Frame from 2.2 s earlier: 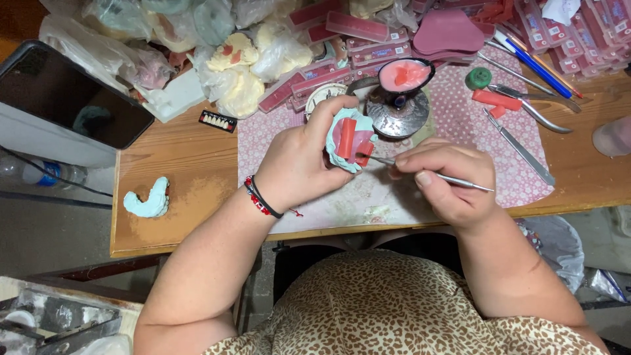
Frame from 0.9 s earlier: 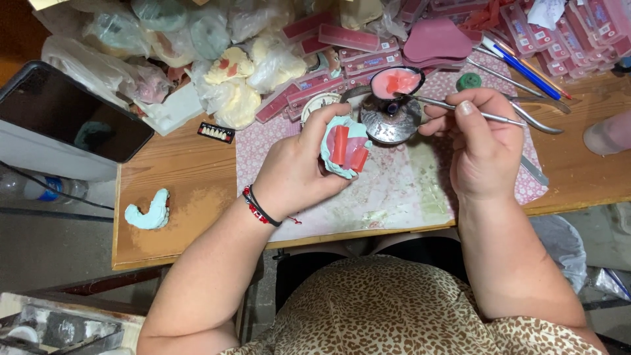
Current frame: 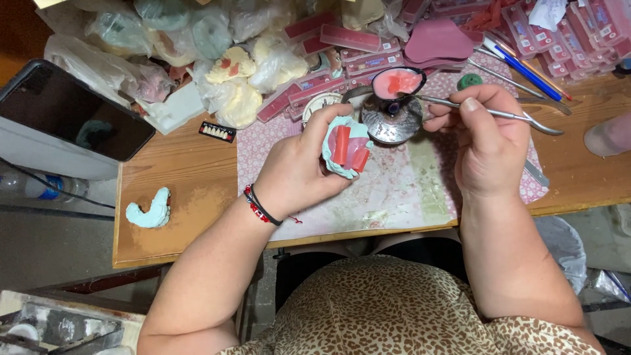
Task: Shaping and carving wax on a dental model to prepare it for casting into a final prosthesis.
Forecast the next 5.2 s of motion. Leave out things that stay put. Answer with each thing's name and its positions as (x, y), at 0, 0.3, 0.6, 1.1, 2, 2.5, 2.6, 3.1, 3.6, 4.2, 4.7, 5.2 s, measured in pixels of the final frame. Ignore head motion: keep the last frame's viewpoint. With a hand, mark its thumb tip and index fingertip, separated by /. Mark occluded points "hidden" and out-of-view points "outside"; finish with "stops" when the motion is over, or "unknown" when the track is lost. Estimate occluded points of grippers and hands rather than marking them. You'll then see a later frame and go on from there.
metal wax carving spatula: (463, 106) (460, 104) (452, 113) (431, 144) (422, 162) (425, 167) (431, 157) (427, 159) (427, 157) (431, 155) (440, 153) (422, 182)
left hand: (352, 177)/(349, 113) (352, 176)/(350, 113) (352, 175)/(349, 113) (352, 171)/(348, 112) (348, 171)/(346, 110) (351, 168)/(346, 110) (351, 169)/(345, 110) (349, 174)/(347, 110) (351, 173)/(347, 110) (342, 183)/(358, 116) (337, 186)/(358, 116) (342, 181)/(352, 109)
right hand: (463, 101)/(458, 97) (462, 101)/(454, 95) (462, 110)/(452, 105) (435, 144)/(426, 141) (417, 163)/(408, 160) (423, 163)/(414, 160) (424, 157)/(415, 154) (420, 162)/(411, 156) (419, 162)/(410, 154) (429, 156)/(426, 153) (436, 155)/(432, 149) (420, 183)/(403, 175)

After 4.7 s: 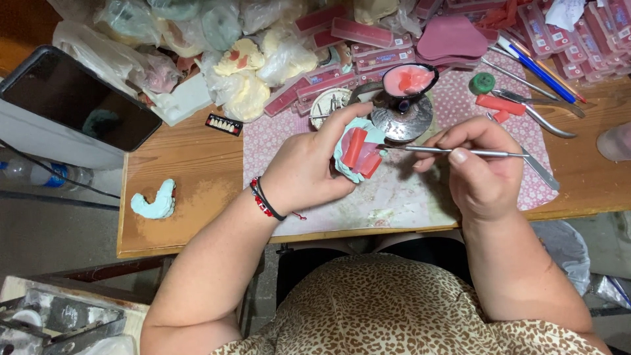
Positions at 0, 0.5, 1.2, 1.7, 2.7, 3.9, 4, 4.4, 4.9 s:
light blue dental model with pink plate and red wax rims: (360, 150) (356, 144) (354, 139) (352, 134) (348, 124) (352, 132) stops
metal wax carving spatula: (453, 151) (433, 179) (477, 153) (465, 118) (466, 116) (469, 117) (469, 117) (469, 116) (485, 102)
left hand: (345, 181)/(369, 111) (351, 176)/(364, 103) (353, 177)/(357, 104) (358, 178)/(351, 92) (348, 168)/(342, 82) (358, 163)/(347, 105) stops
right hand: (448, 153)/(444, 146) (430, 180)/(413, 172) (477, 151)/(464, 143) (463, 112)/(451, 107) (467, 111)/(456, 104) (470, 108)/(462, 106) (471, 109)/(463, 106) (469, 107)/(460, 106) (492, 93)/(478, 93)

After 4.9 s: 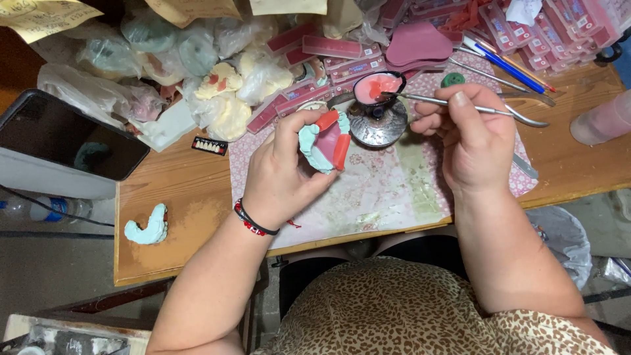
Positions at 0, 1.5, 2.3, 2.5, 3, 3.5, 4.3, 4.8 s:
light blue dental model with pink plate and red wax rims: (324, 141) (334, 149) (331, 147) (332, 146) (333, 149) (334, 149) (330, 146) (320, 138)
metal wax carving spatula: (450, 104) (413, 146) (442, 104) (440, 105) (410, 146) (410, 147) (432, 142) (431, 119)
left hand: (334, 170)/(315, 116) (338, 173)/(328, 123) (339, 175)/(324, 121) (340, 171)/(324, 121) (339, 174)/(327, 123) (338, 175)/(327, 124) (339, 170)/(321, 120) (334, 170)/(311, 111)
right hand: (454, 95)/(442, 96) (405, 145)/(397, 143) (447, 93)/(438, 95) (443, 94)/(435, 94) (410, 142)/(400, 140) (409, 143)/(401, 143) (429, 137)/(414, 135) (426, 115)/(418, 110)

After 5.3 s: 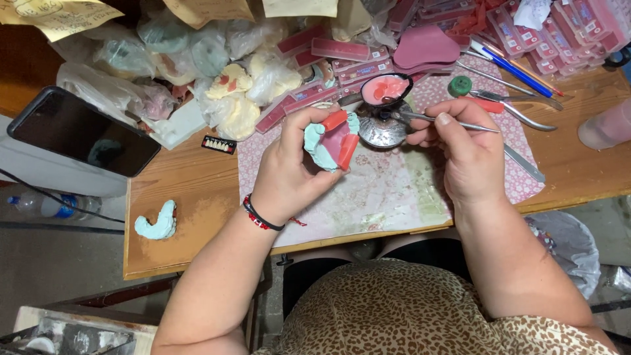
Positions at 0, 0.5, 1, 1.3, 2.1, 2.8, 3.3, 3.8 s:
metal wax carving spatula: (442, 120) (443, 122) (443, 123) (442, 124) (442, 124) (420, 153) (418, 157) (415, 160)
left hand: (341, 171)/(322, 117) (340, 172)/(324, 117) (339, 173)/(325, 116) (340, 172)/(325, 116) (341, 173)/(325, 117) (342, 176)/(334, 123) stops
right hand: (438, 116)/(430, 112) (439, 115)/(431, 113) (439, 115)/(430, 113) (439, 116)/(430, 114) (439, 116)/(429, 114) (415, 156)/(403, 148) (414, 160)/(403, 154) (411, 166)/(401, 160)

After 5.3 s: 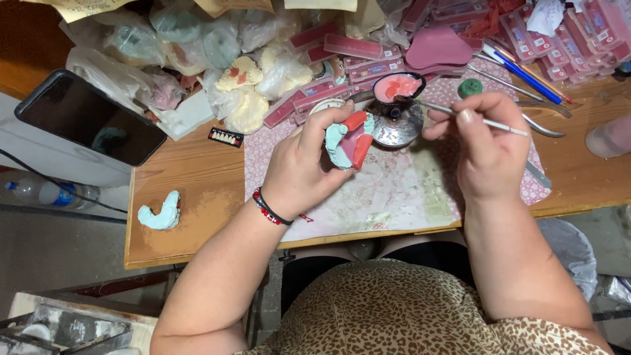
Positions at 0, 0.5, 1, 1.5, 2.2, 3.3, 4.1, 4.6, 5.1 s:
metal wax carving spatula: (465, 116) (463, 110) (424, 156) (425, 156) (430, 156) (464, 114) (418, 161) (419, 167) (462, 107)
left hand: (353, 170)/(343, 115) (350, 172)/(346, 117) (349, 174)/(347, 117) (348, 176)/(347, 116) (349, 173)/(347, 116) (346, 172)/(344, 115) (340, 171)/(346, 116) (339, 170)/(347, 116) (347, 172)/(344, 113)
right hand: (460, 114)/(459, 111) (459, 106)/(459, 103) (420, 157)/(416, 151) (423, 155)/(417, 150) (429, 159)/(424, 154) (458, 112)/(459, 108) (416, 165)/(411, 160) (417, 169)/(411, 164) (465, 99)/(459, 98)

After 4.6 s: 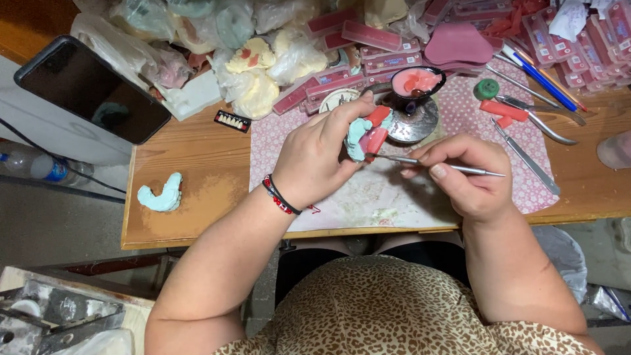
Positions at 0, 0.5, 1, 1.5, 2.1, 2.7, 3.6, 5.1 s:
light blue dental model with pink plate and red wax rims: (369, 134) (368, 131) (367, 132) (368, 135) (367, 132) (367, 132) (367, 133) (331, 99)
metal wax carving spatula: (437, 165) (486, 106) (496, 114) (436, 157) (441, 162) (455, 144) (444, 150) hidden
left hand: (351, 162)/(367, 106) (360, 165)/(364, 103) (357, 166)/(365, 103) (349, 165)/(366, 109) (353, 166)/(365, 103) (360, 162)/(362, 104) (363, 167)/(364, 106) (355, 144)/(322, 68)
right hand: (435, 167)/(429, 161) (491, 98)/(483, 96) (494, 108)/(482, 106) (442, 158)/(430, 152) (447, 162)/(436, 155) (456, 151)/(449, 144) (450, 153)/(441, 146) (489, 148)/(489, 121)

